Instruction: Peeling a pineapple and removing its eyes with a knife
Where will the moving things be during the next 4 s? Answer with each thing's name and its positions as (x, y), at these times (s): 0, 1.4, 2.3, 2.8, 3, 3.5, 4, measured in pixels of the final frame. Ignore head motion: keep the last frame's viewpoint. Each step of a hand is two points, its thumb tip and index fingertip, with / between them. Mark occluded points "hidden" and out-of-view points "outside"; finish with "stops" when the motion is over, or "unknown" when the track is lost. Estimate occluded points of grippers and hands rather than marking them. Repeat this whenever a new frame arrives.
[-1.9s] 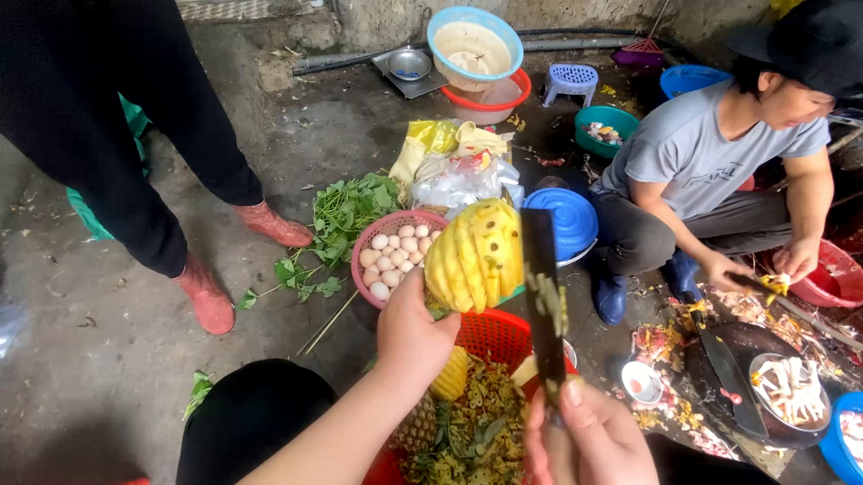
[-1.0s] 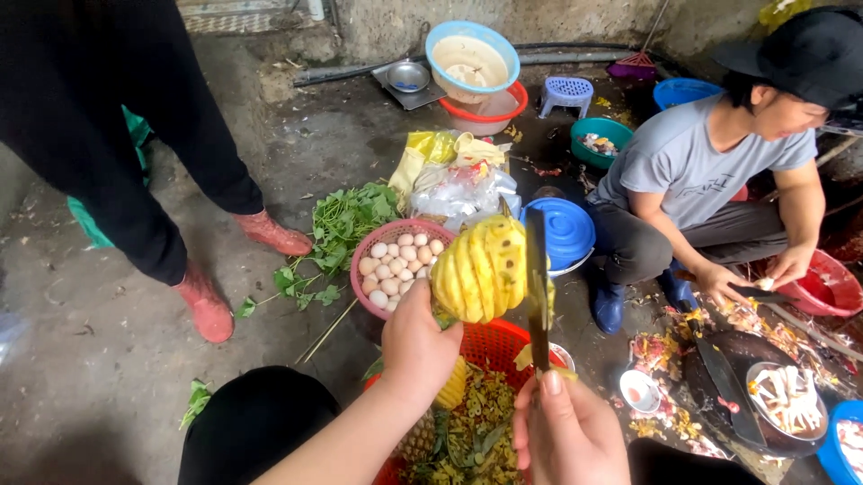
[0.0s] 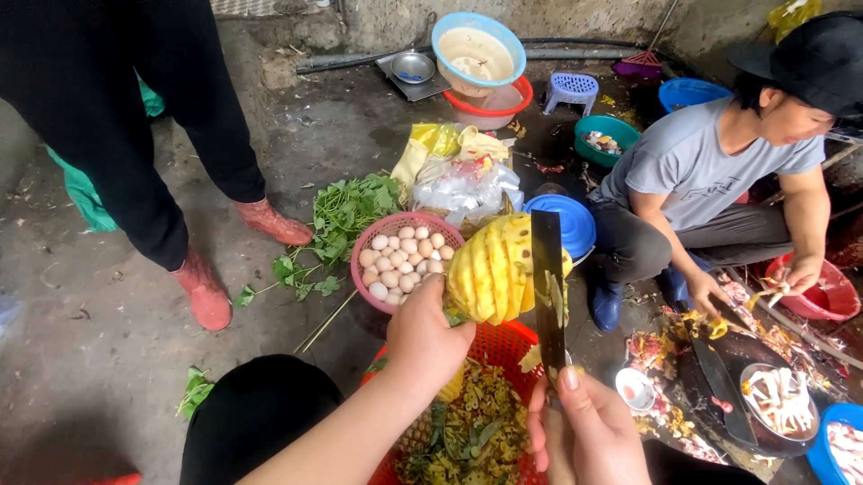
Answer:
peeled pineapple with leafy crown: (499, 268) (495, 263) (485, 250) (504, 267) (504, 275) (492, 256) (492, 249)
knife with wooden handle: (550, 319) (564, 305) (516, 314) (521, 269) (524, 266) (579, 310) (520, 319)
left hand: (472, 321)/(462, 300) (468, 315)/(453, 293) (459, 307)/(441, 287) (475, 320)/(462, 302) (475, 322)/(454, 306) (454, 306)/(436, 283) (462, 306)/(445, 286)
right hand: (568, 371)/(533, 406) (574, 364)/(542, 392) (533, 386)/(540, 398) (527, 333)/(529, 338) (530, 331)/(522, 356) (581, 373)/(554, 398) (532, 391)/(532, 417)

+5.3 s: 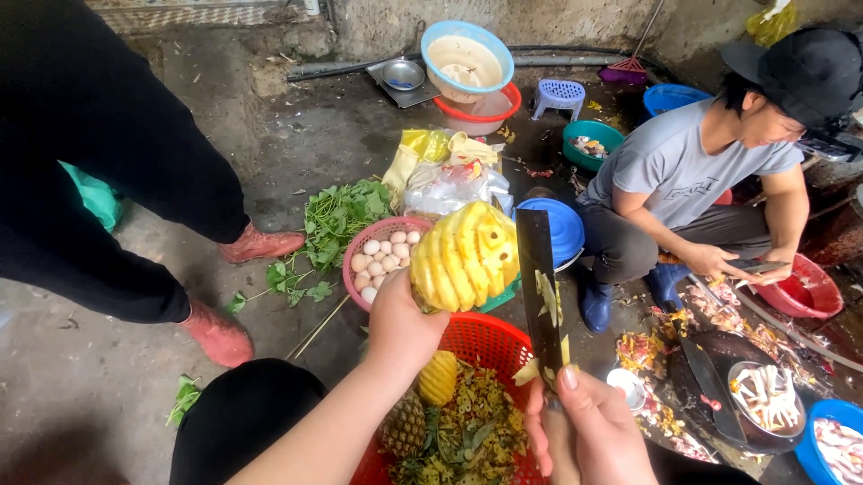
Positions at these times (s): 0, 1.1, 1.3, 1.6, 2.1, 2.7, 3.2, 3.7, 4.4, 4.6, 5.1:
peeled pineapple with leafy crown: (465, 257) (470, 267) (471, 268) (474, 270) (500, 299) (485, 275) (499, 290) (470, 262) (471, 265) (482, 279) (474, 282)
knife with wooden handle: (543, 319) (543, 323) (543, 325) (543, 314) (562, 323) (517, 315) (528, 271) (544, 331) (518, 325) (519, 308) (523, 313)
left hand: (452, 302)/(445, 278) (456, 311)/(450, 281) (453, 314)/(448, 283) (449, 316)/(452, 287) (468, 327)/(468, 310) (457, 317)/(457, 294) (470, 323)/(463, 298) (450, 310)/(448, 279) (437, 307)/(428, 292) (441, 308)/(438, 300) (441, 304)/(437, 296)
right hand: (564, 374)/(531, 408) (565, 378)/(534, 411) (565, 376)/(533, 409) (566, 369)/(532, 403) (568, 387)/(531, 404) (534, 396)/(551, 385) (534, 342)/(537, 347) (551, 386)/(531, 429) (534, 399)/(568, 386) (534, 382)/(565, 375) (541, 391)/(576, 378)

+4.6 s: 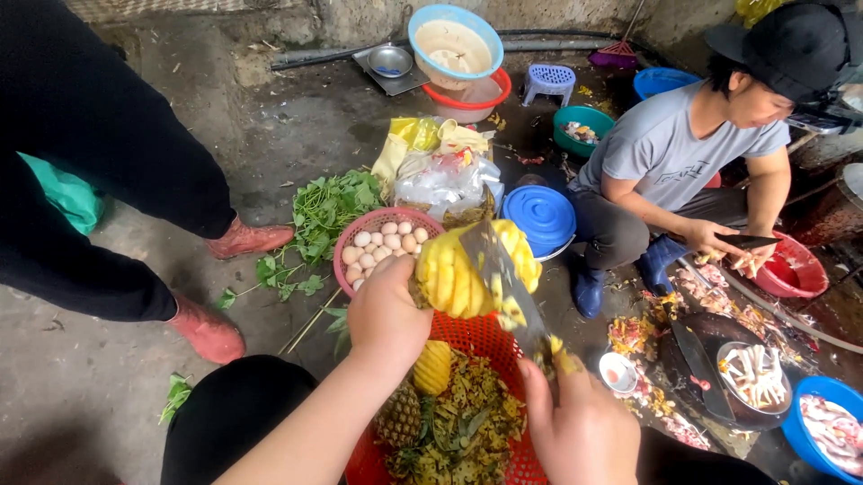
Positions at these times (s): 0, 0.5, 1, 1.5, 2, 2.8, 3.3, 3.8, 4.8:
peeled pineapple with leafy crown: (472, 268) (464, 272) (485, 303) (480, 284) (485, 303) (477, 285) (477, 295) (482, 305) (476, 260)
knife with wooden handle: (510, 296) (513, 302) (544, 300) (486, 327) (493, 314) (472, 336) (477, 326) (494, 297) (577, 309)
left hand: (430, 299)/(428, 291) (430, 295)/(426, 287) (437, 319)/(432, 308) (403, 303)/(410, 278) (408, 300)/(426, 276) (402, 300)/(413, 276) (412, 280)/(428, 260) (425, 276)/(441, 269) (476, 337)/(473, 293)
right hand: (526, 370)/(556, 362) (533, 378)/(567, 364) (562, 384)/(571, 368) (514, 397)/(553, 407) (513, 384)/(555, 409) (500, 406)/(536, 414) (498, 397)/(538, 409) (502, 349)/(535, 367) (593, 374)/(547, 404)

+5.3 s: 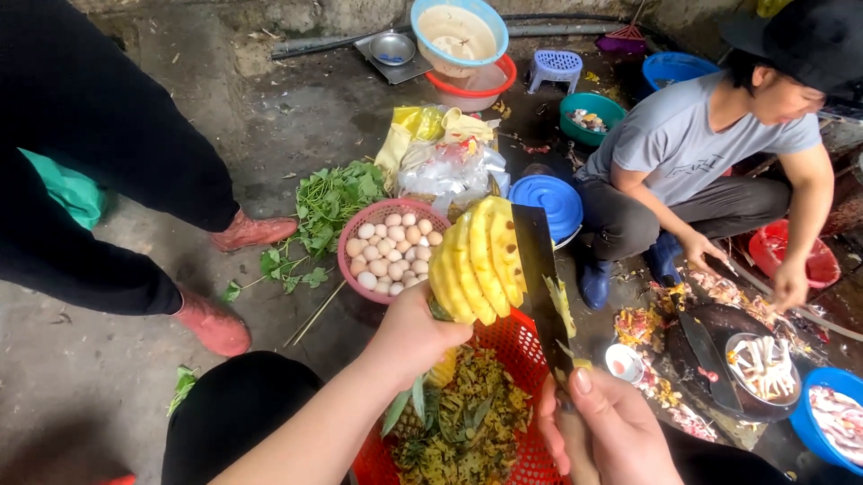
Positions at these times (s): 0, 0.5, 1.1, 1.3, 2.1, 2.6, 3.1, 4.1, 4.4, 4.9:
peeled pineapple with leafy crown: (477, 261) (484, 262) (508, 283) (506, 277) (514, 284) (487, 257) (486, 263) (486, 254) (475, 247) (483, 261)
knife with wooden handle: (547, 313) (547, 299) (558, 289) (531, 288) (537, 259) (560, 284) (563, 298) (526, 279) (511, 239) (546, 246)
left hand: (470, 331)/(472, 295) (471, 332)/(475, 297) (480, 351)/(491, 319) (480, 342)/(488, 309) (497, 343)/(499, 308) (468, 321)/(467, 292) (472, 322)/(466, 285) (469, 307)/(456, 281) (459, 302)/(446, 273) (459, 309)/(447, 283)
right hand: (575, 377)/(541, 411) (575, 363)/(541, 392) (578, 354)/(540, 387) (557, 373)/(555, 407) (546, 330)/(545, 372) (571, 354)/(539, 382) (584, 363)/(544, 401) (536, 358)/(528, 384) (522, 313)/(505, 344) (548, 310)/(516, 344)

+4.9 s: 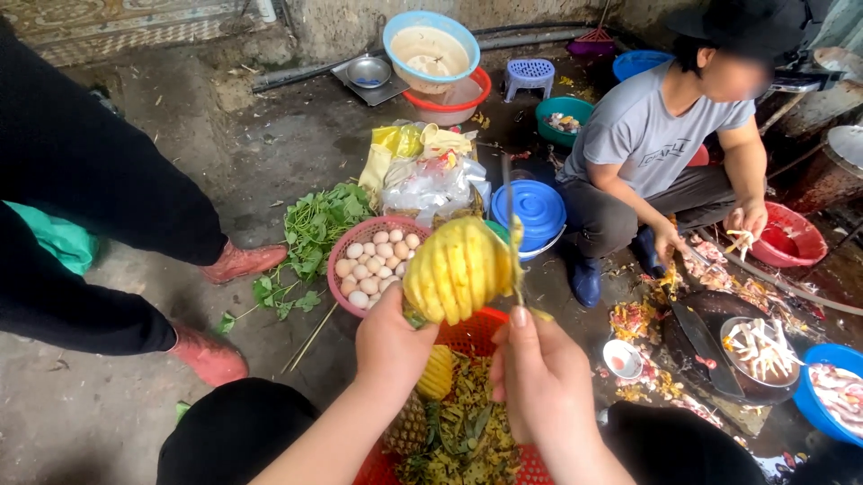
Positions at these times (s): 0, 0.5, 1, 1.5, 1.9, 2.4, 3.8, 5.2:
peeled pineapple with leafy crown: (458, 269) (449, 266) (462, 283) (461, 283) (467, 287) (460, 284) (485, 293) (474, 272)
knife with wooden handle: (514, 249) (542, 307) (541, 315) (535, 313) (536, 309) (529, 304) (510, 269) (508, 330)
left hand: (439, 318)/(426, 294) (438, 343)/(445, 320) (448, 360)/(455, 333) (447, 361)/(461, 328) (450, 365)/(464, 310) (439, 357)/(454, 321) (461, 363)/(475, 324) (456, 344)/(462, 323)
right hand: (520, 311)/(495, 347) (569, 369)/(533, 410) (578, 379)/(541, 423) (578, 384)/(544, 423) (569, 375)/(535, 416) (561, 365)/(538, 414) (532, 349)/(541, 361) (541, 412)/(545, 397)

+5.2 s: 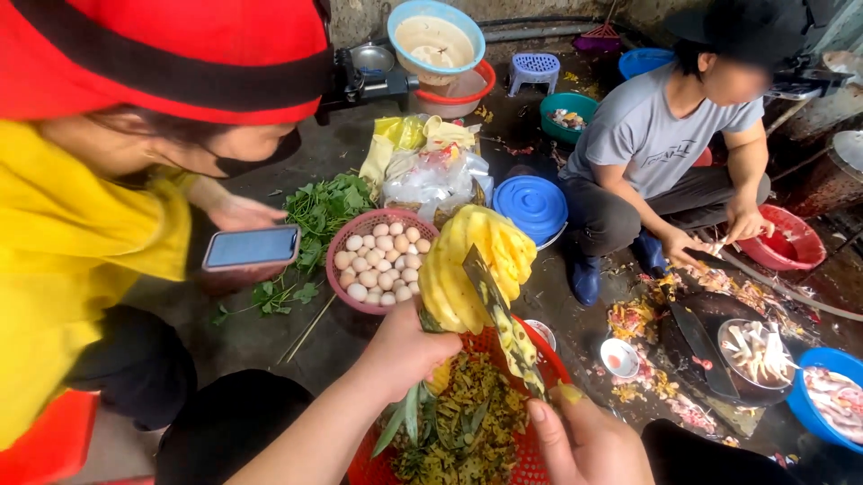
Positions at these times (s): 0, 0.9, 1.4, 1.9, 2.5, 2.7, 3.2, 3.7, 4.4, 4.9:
peeled pineapple with leafy crown: (473, 268) (460, 263) (468, 272) (445, 254) (413, 248) (408, 254) (407, 291) (438, 295) (485, 357) (474, 324)
knife with wooden handle: (506, 327) (518, 299) (514, 306) (563, 308) (533, 361) (527, 351) (535, 367) (579, 300) (657, 253) (560, 331)
left hand: (454, 342)/(460, 320) (441, 335)/(451, 313) (454, 342)/(463, 309) (427, 315)/(405, 291) (432, 317)/(433, 310) (433, 336)/(439, 318) (455, 401)/(444, 328) (452, 397)/(445, 372) (460, 412)/(467, 387) (458, 385)/(465, 362)
right hand: (537, 412)/(542, 395) (545, 377)/(518, 414) (540, 363)/(512, 411) (578, 384)/(540, 408) (545, 392)/(520, 436) (537, 381)/(517, 422) (543, 375)/(517, 416) (597, 364)/(549, 396) (588, 334)/(588, 346) (565, 388)/(541, 405)

